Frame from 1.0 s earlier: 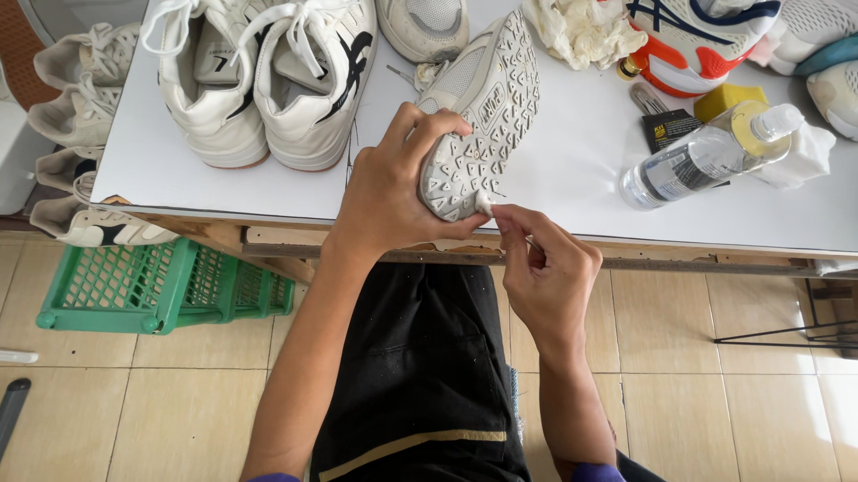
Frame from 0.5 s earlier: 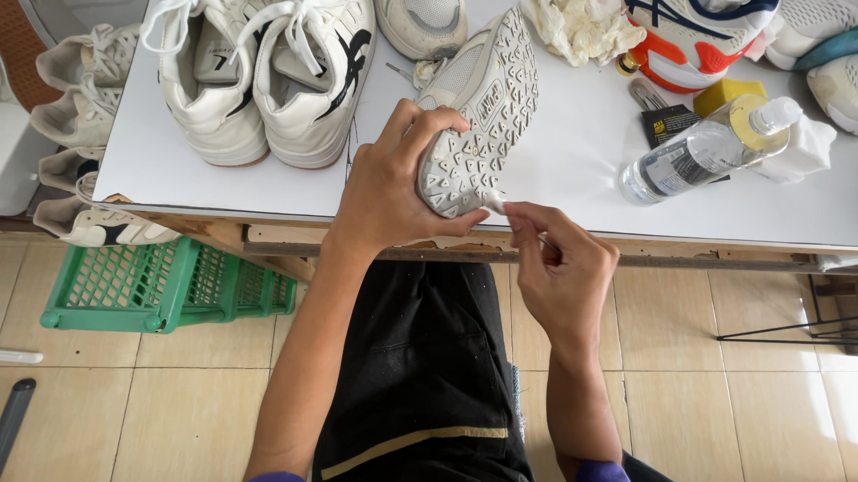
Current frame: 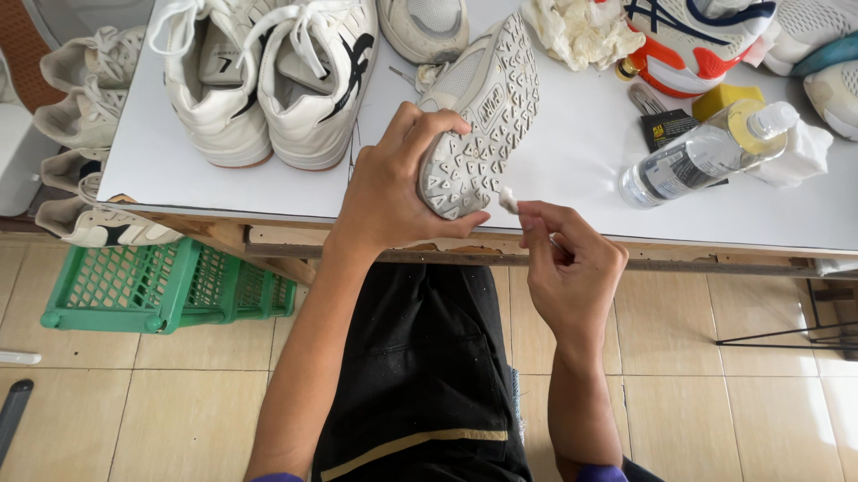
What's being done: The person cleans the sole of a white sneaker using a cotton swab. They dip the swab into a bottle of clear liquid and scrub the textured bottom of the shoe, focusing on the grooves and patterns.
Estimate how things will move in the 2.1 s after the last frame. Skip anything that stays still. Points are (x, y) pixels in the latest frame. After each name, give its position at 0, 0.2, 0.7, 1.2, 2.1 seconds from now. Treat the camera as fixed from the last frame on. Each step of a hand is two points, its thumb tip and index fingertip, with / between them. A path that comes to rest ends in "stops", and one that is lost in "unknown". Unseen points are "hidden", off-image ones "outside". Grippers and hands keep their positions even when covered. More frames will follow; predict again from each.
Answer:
white sneaker with textured sole: (481, 118) (481, 118) (482, 117) (480, 117) (481, 140)
white cotton swab: (511, 204) (489, 207) (484, 201) (487, 205) (454, 210)
left hand: (485, 223)/(463, 135) (486, 222)/(463, 134) (485, 224)/(465, 134) (484, 222)/(463, 128) (447, 230)/(447, 133)
right hand: (532, 212)/(518, 207) (512, 218)/(498, 213) (507, 212)/(491, 205) (510, 215)/(495, 210) (477, 221)/(462, 218)

